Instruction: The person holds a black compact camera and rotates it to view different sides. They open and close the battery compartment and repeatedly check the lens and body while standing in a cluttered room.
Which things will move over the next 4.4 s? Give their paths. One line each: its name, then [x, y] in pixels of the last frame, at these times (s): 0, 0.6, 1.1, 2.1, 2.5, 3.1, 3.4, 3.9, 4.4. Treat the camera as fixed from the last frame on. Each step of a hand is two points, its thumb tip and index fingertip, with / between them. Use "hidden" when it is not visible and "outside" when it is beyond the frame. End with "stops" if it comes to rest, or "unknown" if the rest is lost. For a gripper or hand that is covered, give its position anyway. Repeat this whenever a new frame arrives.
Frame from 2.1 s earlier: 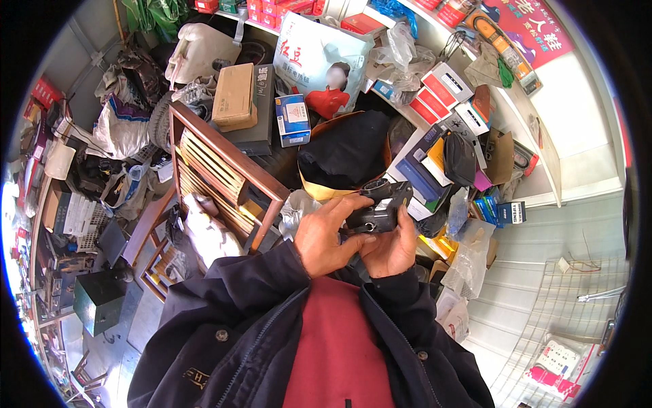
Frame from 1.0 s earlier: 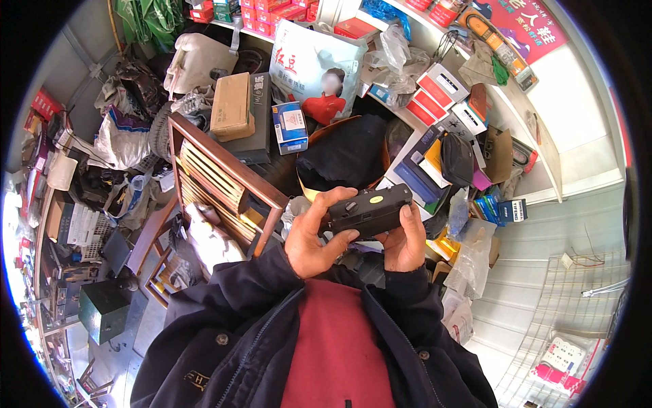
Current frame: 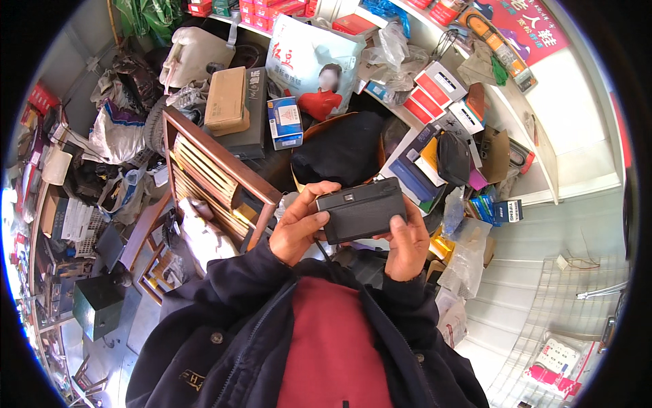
black compact camera: [362, 211] [363, 207] [361, 206] [356, 202] [357, 199] [348, 200] [346, 199] [340, 176] [338, 171]
left hand: [327, 214]/[336, 185] [327, 220]/[337, 184] [327, 219]/[335, 184] [327, 222]/[327, 182] [325, 219]/[327, 179] [329, 216]/[328, 182] [324, 213]/[327, 182] [319, 208]/[309, 170] [321, 216]/[308, 174]
right hand: [397, 217]/[398, 193] [392, 213]/[403, 187] [359, 219]/[396, 182] [379, 212]/[395, 186] [371, 214]/[395, 182] [354, 229]/[369, 178] [363, 212]/[372, 181] [357, 224]/[348, 206] [357, 225]/[350, 204]

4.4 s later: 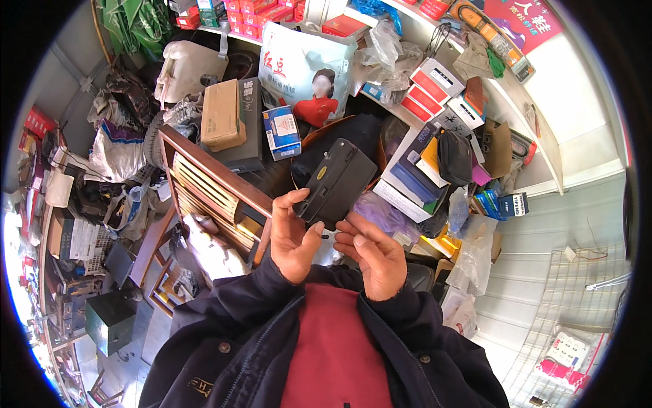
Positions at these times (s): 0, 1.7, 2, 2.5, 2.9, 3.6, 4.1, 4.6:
black compact camera: [336, 184] [339, 227] [339, 226] [320, 225] [317, 231] [304, 220] [291, 225] [296, 224]
left hand: [322, 230]/[306, 190] [315, 236]/[327, 202] [313, 235]/[325, 202] [282, 215]/[304, 197] [287, 211]/[304, 200] [281, 213]/[300, 200] [258, 213]/[274, 200] [262, 211]/[276, 199]
right hand: [359, 237]/[351, 215] [355, 231]/[347, 219] [357, 228]/[352, 216] [356, 243]/[354, 227] [339, 252]/[350, 212] [320, 235]/[322, 193] [314, 239]/[310, 198] [325, 232]/[319, 198]

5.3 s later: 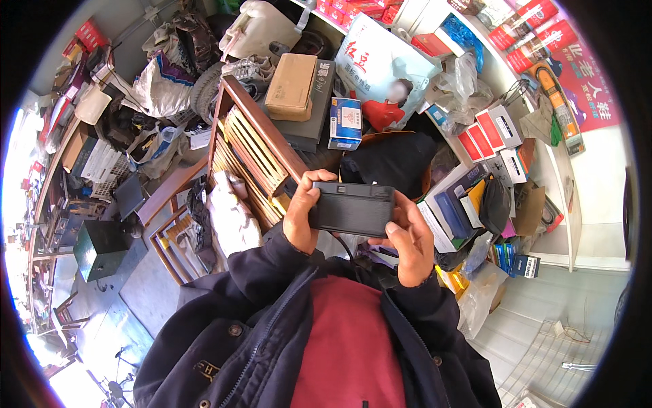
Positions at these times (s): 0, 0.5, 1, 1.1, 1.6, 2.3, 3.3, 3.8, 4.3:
black compact camera: [351, 209] [375, 208] [375, 210] [375, 209] [368, 203] [372, 202] [370, 209] [371, 209] [367, 199]
left hand: [313, 189]/[331, 179] [344, 227]/[352, 183] [345, 230]/[353, 188] [346, 229]/[352, 187] [334, 210]/[350, 183] [334, 213]/[353, 184] [335, 205]/[356, 198] [335, 207]/[355, 199] [335, 209]/[346, 189]
right hand: [390, 227]/[389, 193] [415, 211]/[416, 187] [419, 210]/[415, 189] [419, 209]/[415, 188] [407, 207]/[407, 183] [395, 216]/[407, 181] [386, 210]/[398, 182] [384, 211]/[396, 182] [391, 210]/[401, 179]

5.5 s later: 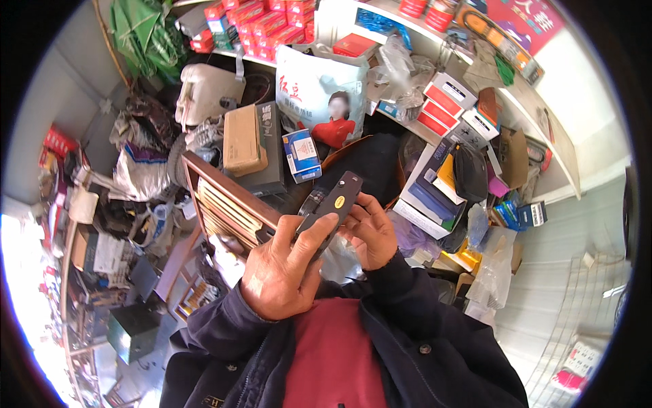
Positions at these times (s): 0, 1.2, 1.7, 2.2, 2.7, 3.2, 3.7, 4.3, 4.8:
black compact camera: [332, 209] [338, 189] [342, 197] [343, 194] [353, 217] [356, 220] [357, 224] [363, 230] [385, 231]
left hand: [308, 265]/[325, 215] [319, 235]/[330, 176] [323, 243]/[339, 186] [313, 224]/[310, 174] [308, 235]/[327, 204] [317, 243]/[328, 206] [325, 246]/[331, 215] [342, 269]/[332, 226] [365, 281]/[352, 227]
right hand: [349, 223]/[349, 191] [361, 205]/[355, 188] [362, 206]/[356, 193] [378, 212]/[388, 185] [381, 229]/[378, 176] [384, 221]/[377, 174] [387, 218]/[370, 178] [397, 221]/[353, 203] [413, 225]/[372, 203]

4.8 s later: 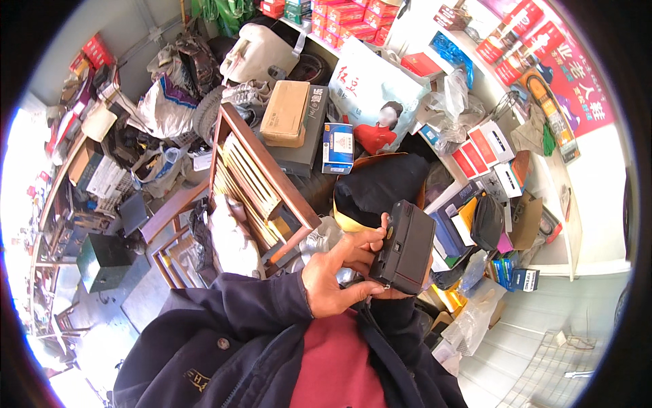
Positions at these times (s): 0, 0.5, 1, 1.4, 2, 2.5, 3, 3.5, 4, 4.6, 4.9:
black compact camera: [404, 247] [405, 244] [408, 245] [389, 243] [379, 253] [375, 256] [370, 257] [370, 258] [367, 262] [368, 266] [366, 267]
left hand: [373, 288]/[381, 233] [369, 285]/[369, 240] [373, 288]/[374, 244] [361, 280]/[361, 233] [356, 283]/[361, 221] [346, 279]/[362, 213] [355, 285]/[365, 220] [358, 286]/[367, 222] [352, 289]/[365, 226] [347, 288]/[367, 240] [346, 288]/[362, 234]
right hand: [429, 250]/[398, 217] [438, 241]/[399, 214] [438, 235]/[399, 213] [416, 242]/[394, 225] [393, 252]/[388, 225] [388, 253]/[382, 227] [382, 256]/[375, 226] [387, 254]/[373, 226] [381, 255]/[371, 228] [391, 256]/[375, 237] [385, 259]/[373, 236]

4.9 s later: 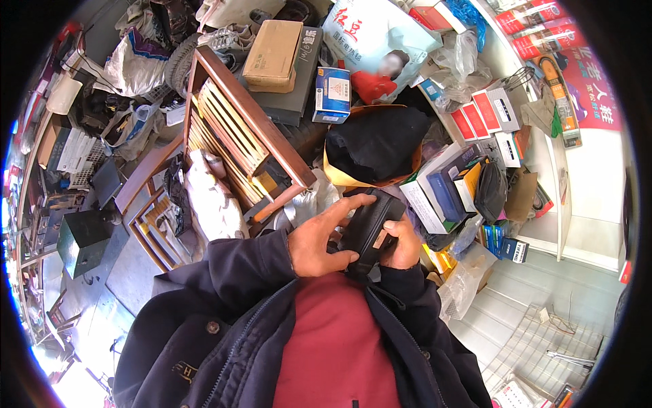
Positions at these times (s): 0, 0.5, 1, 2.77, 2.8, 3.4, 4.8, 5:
black compact camera: [371, 234] [371, 237] [362, 239] [368, 239] [368, 239] [352, 238] [402, 290] [385, 282]
left hand: [350, 258]/[368, 196] [341, 255]/[369, 198] [343, 240]/[371, 190] [346, 257]/[390, 224] [346, 256]/[390, 224] [334, 262]/[369, 215] [387, 309]/[398, 276] [378, 303]/[389, 265]
right hand: [392, 225]/[376, 197] [392, 226]/[373, 199] [373, 224]/[365, 200] [391, 214]/[371, 208] [391, 213]/[371, 208] [377, 215]/[356, 217] [411, 308]/[399, 243] [395, 301]/[383, 234]

